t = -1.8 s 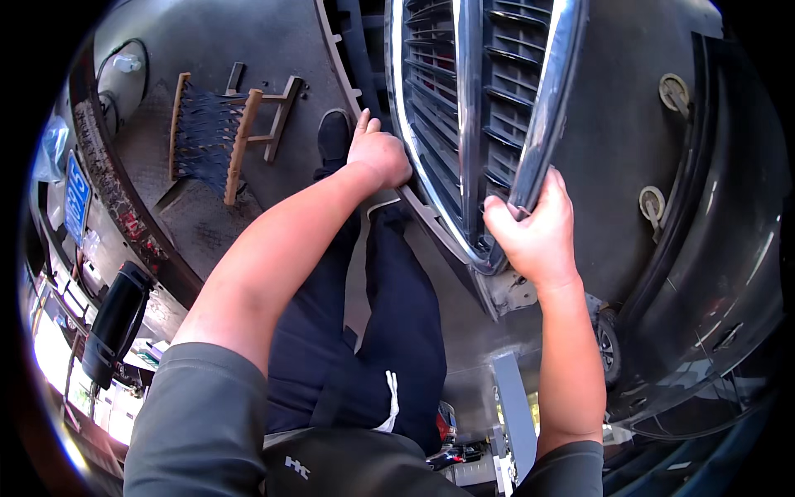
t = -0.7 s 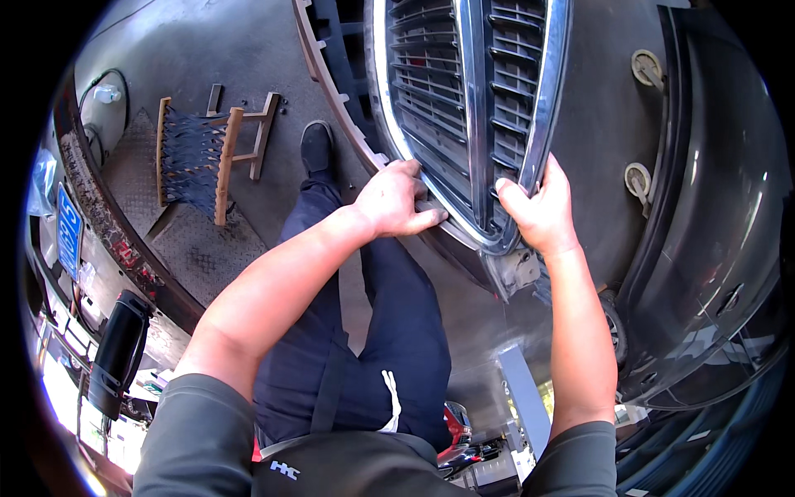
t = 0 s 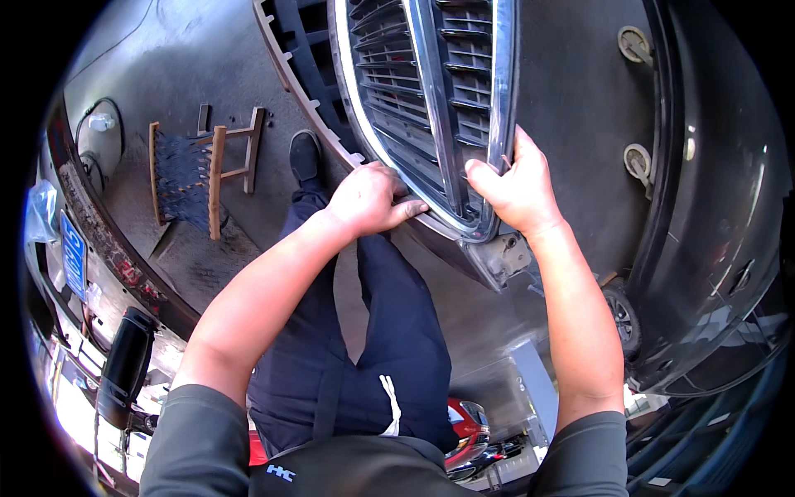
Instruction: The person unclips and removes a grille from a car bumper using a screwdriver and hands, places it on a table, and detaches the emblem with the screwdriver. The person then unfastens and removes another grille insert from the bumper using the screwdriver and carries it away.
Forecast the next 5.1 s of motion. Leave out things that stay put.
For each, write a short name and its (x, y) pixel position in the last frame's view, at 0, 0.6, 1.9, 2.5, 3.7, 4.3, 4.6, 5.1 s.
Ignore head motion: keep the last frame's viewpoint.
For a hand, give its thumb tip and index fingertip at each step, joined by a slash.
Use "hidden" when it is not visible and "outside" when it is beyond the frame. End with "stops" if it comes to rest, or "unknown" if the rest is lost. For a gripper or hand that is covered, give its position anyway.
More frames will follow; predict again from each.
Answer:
chrome and black car grille: (429, 56) (479, 34) (478, 30) (483, 25) (486, 27) (493, 20) stops
orange-handled screwdriver: hidden (468, 146) hidden (480, 305) (466, 319) (466, 317) (458, 322) (463, 328)
car front bumper cover: (311, 75) outside (449, 105) (457, 98) (451, 99) (393, 61) stops
left hand: (418, 210)/(399, 197) (445, 80)/(561, 79) (449, 67)/(507, 78) (441, 62)/(508, 78) (436, 53)/(502, 70) stops
right hand: (474, 162)/(485, 140) (465, 162)/(480, 126) (485, 290)/(477, 286) (481, 293)/(481, 303) (467, 290)/(460, 293) (467, 296)/(467, 296) (452, 297)/(456, 290) (456, 302)/(455, 308)

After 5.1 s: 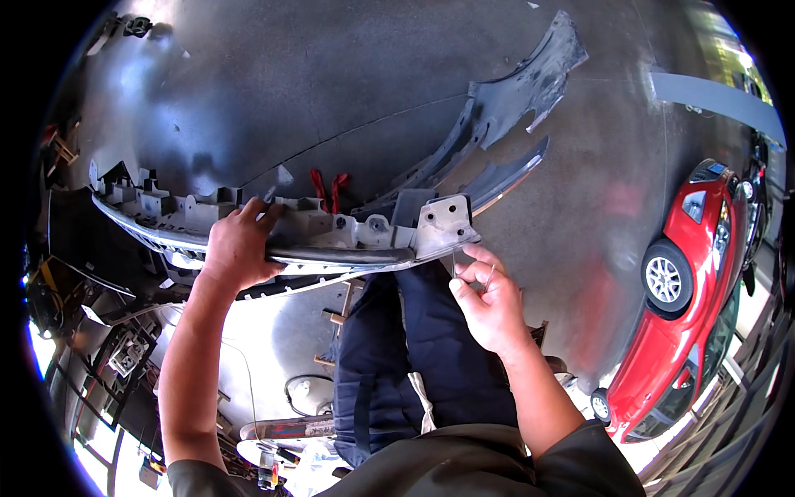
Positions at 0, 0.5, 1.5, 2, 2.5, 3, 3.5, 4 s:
chrome and black car grille: (238, 236) (237, 237) (236, 236) (235, 237) (234, 237) (235, 238) (248, 237) (280, 239)
orange-handled screwdriver: (487, 281) (483, 294) (464, 317) (455, 326) (445, 341) (477, 291) (499, 254) (504, 235)
car front bumper cover: (283, 282) (282, 283) (283, 283) (283, 283) (281, 283) (286, 283) (383, 204) (375, 208)
left hand: (274, 266)/(277, 206) (277, 264)/(278, 204) (274, 264)/(278, 203) (274, 264)/(277, 203) (275, 264)/(278, 203) (272, 265)/(274, 205) (269, 274)/(274, 210) (259, 282)/(267, 221)
right hand: (454, 283)/(461, 283) (450, 294)/(452, 295) (435, 314)/(427, 282) (427, 321)/(415, 288) (417, 341)/(398, 308) (473, 273)/(467, 279) (476, 232)/(476, 241) (507, 235)/(485, 232)

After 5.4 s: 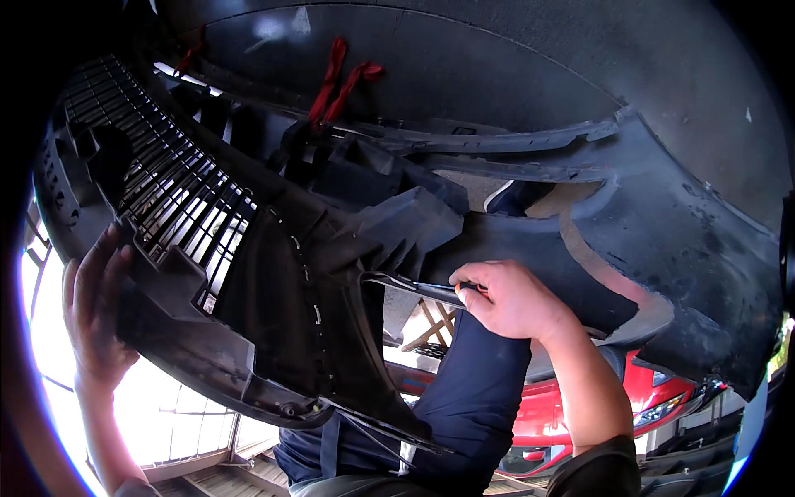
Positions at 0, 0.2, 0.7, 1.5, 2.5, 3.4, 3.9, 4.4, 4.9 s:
chrome and black car grille: (155, 211) (162, 217) (146, 224) (130, 218) (133, 225) (141, 229) (166, 233) (192, 243) (175, 261)
orange-handled screwdriver: (462, 287) (454, 301) (461, 287) (439, 291) (433, 298) (425, 294) (431, 289) (434, 272) (450, 314)
car front bumper cover: (323, 162) (331, 159) (317, 161) (308, 156) (309, 154) (308, 150) (316, 183) (155, 298) (151, 300)
left hand: (134, 301)/(118, 245) (134, 309)/(110, 257) (117, 333)/(84, 284) (101, 339)/(79, 304) (114, 342)/(82, 302) (129, 317)/(105, 267) (147, 280)/(146, 204) (133, 236)/(159, 157) (117, 236)/(137, 172)
right hand: (466, 295)/(459, 283) (462, 312)/(459, 296) (466, 295)/(462, 283) (459, 321)/(452, 295) (450, 320)/(446, 300) (440, 298)/(440, 292) (435, 294)/(431, 282) (438, 279)/(438, 266) (459, 283)/(464, 272)

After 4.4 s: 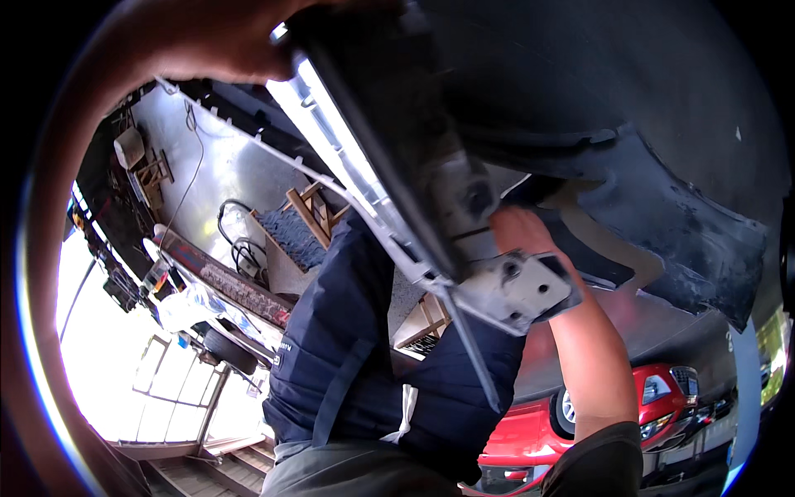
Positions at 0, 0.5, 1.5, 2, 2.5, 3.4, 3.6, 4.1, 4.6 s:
chrome and black car grille: (360, 87) (326, 100) (268, 46) (265, 32) (252, 65) (254, 109) (248, 106) (245, 99) (242, 102)
orange-handled screwdriver: (478, 230) (499, 257) (564, 349) (533, 344) (471, 355) (522, 311) (485, 290) (466, 287) (486, 269)
car front bumper cover: (273, 130) (281, 130) (304, 157) (293, 154) (402, 135) (378, 124) stops
left hand: (294, 62)/(382, 13) (268, 59)/(357, 11) (236, 73)/(335, 15) (236, 81)/(336, 14) (220, 124)/(299, 52) (185, 177)/(232, 106) (174, 183)/(225, 113) (166, 186)/(224, 114) (175, 192)/(225, 118)
right hand: (483, 235)/(481, 227) (501, 240)/(503, 234) (558, 316)/(553, 307) (524, 323)/(495, 341) (465, 335)/(462, 319) (495, 310)/(505, 300) (481, 303)/(476, 287) (462, 295)/(452, 285) (489, 277)/(488, 276)

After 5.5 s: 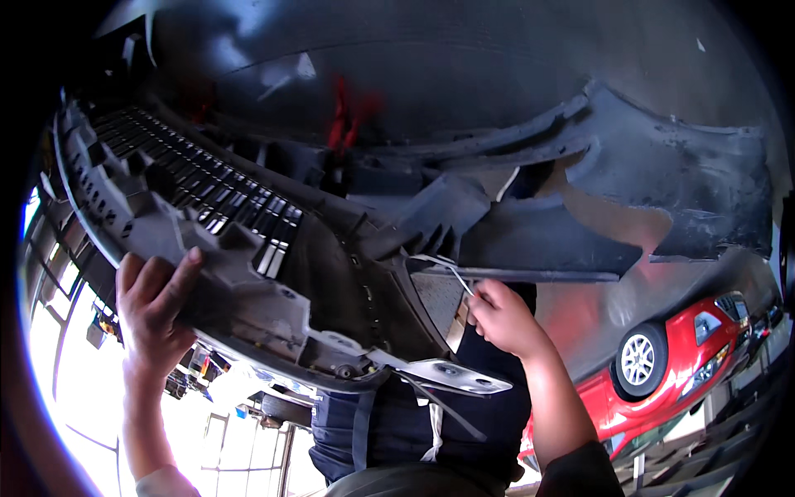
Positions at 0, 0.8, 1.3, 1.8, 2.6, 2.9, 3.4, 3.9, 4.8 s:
chrome and black car grille: (186, 230) (131, 204) (154, 154) (47, 274) outside outside (633, 481) (603, 478) (494, 468)
orange-handled screwdriver: (470, 291) (114, 130) (139, 100) (91, 171) hidden outside (465, 404) (544, 443) (499, 452)
car front bumper cover: (329, 174) (146, 236) (146, 236) (146, 236) (146, 236) (146, 236) hidden hidden hidden
left hand: (191, 299)/(198, 241) (215, 282)/(215, 236) (220, 279)/(212, 225) unknown
right hand: (478, 302)/(481, 303) (107, 160)/(137, 125) (155, 124)/(164, 125) (125, 458)/(115, 425) unknown

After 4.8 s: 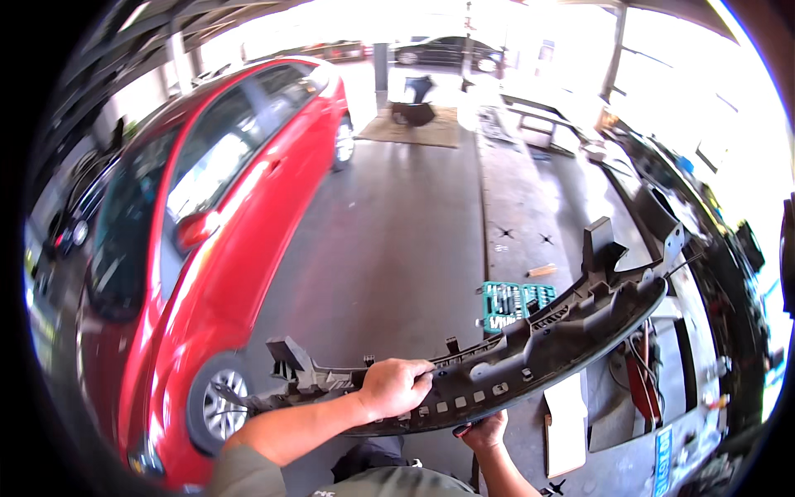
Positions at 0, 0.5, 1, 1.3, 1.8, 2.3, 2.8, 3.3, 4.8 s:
chrome and black car grille: (466, 383) (471, 243) (476, 163) (481, 148) (508, 142) (513, 138) (515, 143) stops
orange-handled screwdriver: (462, 430) (463, 301) (459, 217) (467, 189) (490, 173) (505, 153) (509, 152) (505, 154) (385, 213)
left hand: (430, 375)/(433, 368) (454, 230)/(456, 231) (467, 150)/(467, 152) (486, 138)/(487, 142) (511, 140)/(514, 145) (513, 143)/(509, 149) (502, 155)/(501, 158) (503, 158)/(501, 161) (461, 193)/(461, 196)
right hand: (496, 394)/(473, 390) (493, 288)/(477, 277) (488, 210)/(474, 203) (495, 190)/(487, 184) (508, 177)/(502, 172) (512, 152)/(514, 155) (511, 149)/(511, 154) (509, 151)/(510, 157) (390, 210)/(390, 215)

